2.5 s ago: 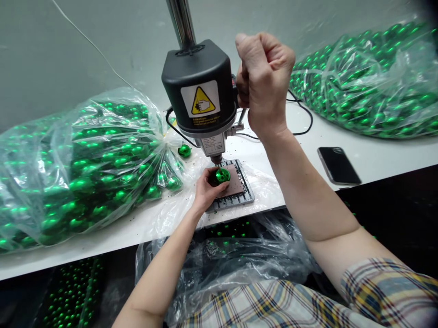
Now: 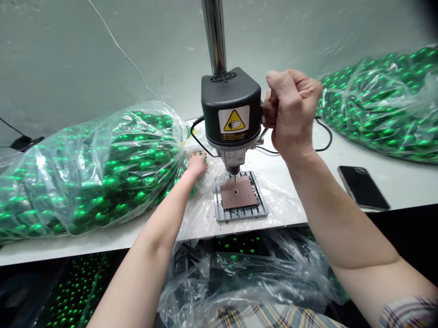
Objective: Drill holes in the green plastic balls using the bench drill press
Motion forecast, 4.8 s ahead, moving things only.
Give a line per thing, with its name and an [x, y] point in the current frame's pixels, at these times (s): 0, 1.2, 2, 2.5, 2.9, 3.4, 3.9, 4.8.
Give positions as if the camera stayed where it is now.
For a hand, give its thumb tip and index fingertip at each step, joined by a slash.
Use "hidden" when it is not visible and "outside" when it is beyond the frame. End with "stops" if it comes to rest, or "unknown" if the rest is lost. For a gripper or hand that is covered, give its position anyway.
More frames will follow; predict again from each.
green plastic ball: [200, 158] [237, 187] [238, 187] [237, 187] [235, 190] hidden hidden hidden
green plastic ball: hidden hidden hidden hidden hidden hidden [188, 164] [226, 180]
drill press feed lever: [264, 132] [268, 131] [266, 146] [266, 148] [268, 134] [264, 131] stops
left hand: [206, 164]/[208, 158] [241, 194]/[236, 179] [243, 195]/[236, 178] [243, 195]/[236, 178] [240, 196]/[230, 183] [211, 177]/[219, 175] [201, 173]/[199, 169] [230, 184]/[221, 175]
right hand: [270, 55]/[280, 104] [295, 33]/[287, 100] [282, 142]/[290, 164] [276, 165]/[287, 182] [265, 71]/[277, 110] [262, 63]/[276, 98] [265, 57]/[277, 98] [263, 64]/[282, 94]

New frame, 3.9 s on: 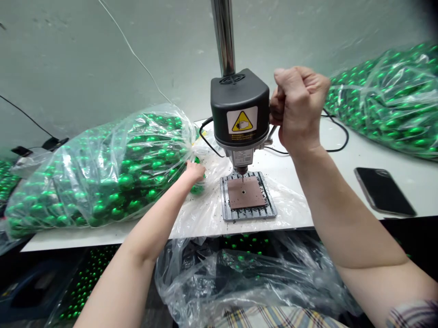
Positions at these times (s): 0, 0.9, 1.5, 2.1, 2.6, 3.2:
green plastic ball: [196, 163] [234, 180] [245, 187] [245, 186] [245, 185] [241, 195]
drill press feed lever: [272, 130] [275, 130] [274, 129] [273, 141] [274, 146] [273, 132]
left hand: [209, 172]/[207, 169] [238, 184]/[229, 174] [249, 193]/[241, 181] [251, 194]/[240, 181] [252, 194]/[241, 182] [249, 202]/[239, 190]
right hand: [275, 57]/[287, 97] [272, 64]/[292, 93] [278, 65]/[294, 93] [286, 101]/[299, 136] [289, 148]/[300, 168] [273, 74]/[290, 100]

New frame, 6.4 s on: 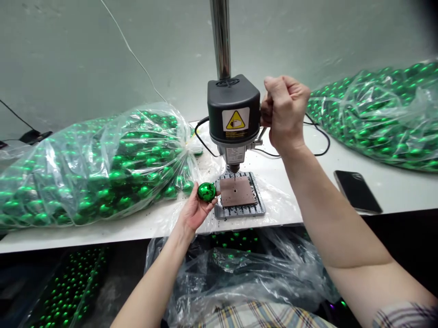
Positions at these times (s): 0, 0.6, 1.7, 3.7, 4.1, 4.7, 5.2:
green plastic ball: hidden [225, 186] [237, 186] hidden hidden hidden hidden
green plastic ball: hidden hidden hidden hidden hidden [221, 187] [231, 186]
right hand: [264, 67]/[277, 101] [272, 55]/[280, 100] [273, 83]/[283, 121] [260, 77]/[273, 100] [260, 74]/[272, 100] [263, 60]/[273, 97] [262, 64]/[275, 97]

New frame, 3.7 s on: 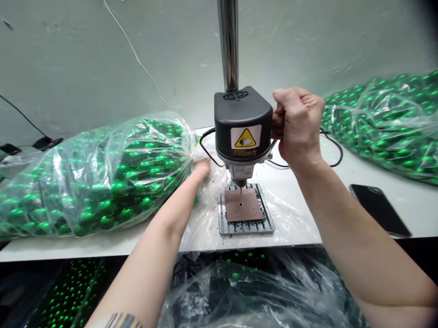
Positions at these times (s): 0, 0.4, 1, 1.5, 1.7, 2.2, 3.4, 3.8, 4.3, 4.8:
green plastic ball: hidden hidden [227, 201] [238, 198] [241, 199] [243, 199] [241, 198] [237, 309] hidden hidden
drill press feed lever: [273, 144] [274, 142] [275, 145] [275, 145] [276, 146] [277, 152] [278, 153] [276, 148] stops
right hand: [272, 89]/[287, 114] [273, 86]/[286, 113] [278, 71]/[287, 110] [276, 76]/[290, 109] [279, 66]/[291, 109] [282, 96]/[301, 130] [293, 99]/[295, 142] [278, 89]/[293, 119] [279, 96]/[290, 123] [277, 93]/[289, 124]

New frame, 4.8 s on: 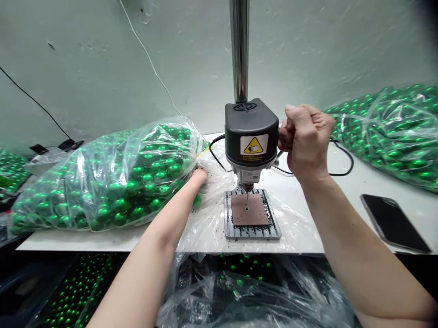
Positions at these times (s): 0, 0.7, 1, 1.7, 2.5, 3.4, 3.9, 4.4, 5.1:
green plastic ball: hidden [220, 200] [235, 205] [250, 204] [250, 204] [236, 307] hidden hidden hidden
green plastic ball: hidden hidden hidden hidden hidden hidden hidden [219, 173] [228, 204]
drill press feed lever: [280, 153] [281, 155] [282, 155] [283, 157] [280, 169] [282, 153] [279, 151] [280, 148] [281, 153]
right hand: [284, 107]/[295, 134] [289, 97]/[298, 131] [297, 87]/[298, 126] [296, 87]/[302, 128] [299, 176]/[308, 197] [281, 96]/[293, 123] [280, 101]/[291, 125] [281, 99]/[291, 126] [286, 91]/[293, 122]

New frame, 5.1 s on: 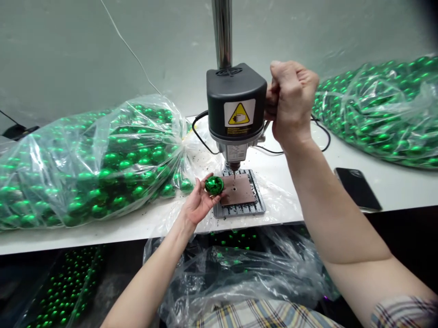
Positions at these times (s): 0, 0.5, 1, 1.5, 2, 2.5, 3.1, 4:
green plastic ball: [214, 186] [223, 181] [219, 181] [230, 181] [235, 183] stops
drill press feed lever: [266, 127] [268, 126] [267, 126] [268, 126] [267, 127] [268, 127] [268, 140] [269, 130]
left hand: [204, 174]/[214, 176] [228, 184]/[218, 174] [222, 180]/[214, 174] [238, 188]/[223, 178] [241, 190]/[228, 180] [242, 188]/[232, 179] [243, 189]/[232, 179] [241, 191]/[231, 183]
right hand: [273, 47]/[279, 90] [283, 36]/[278, 86] [277, 36]/[279, 87] [274, 40]/[279, 87] [272, 44]/[280, 86] [280, 29]/[283, 86] [287, 119]/[293, 152] [285, 64]/[285, 114]

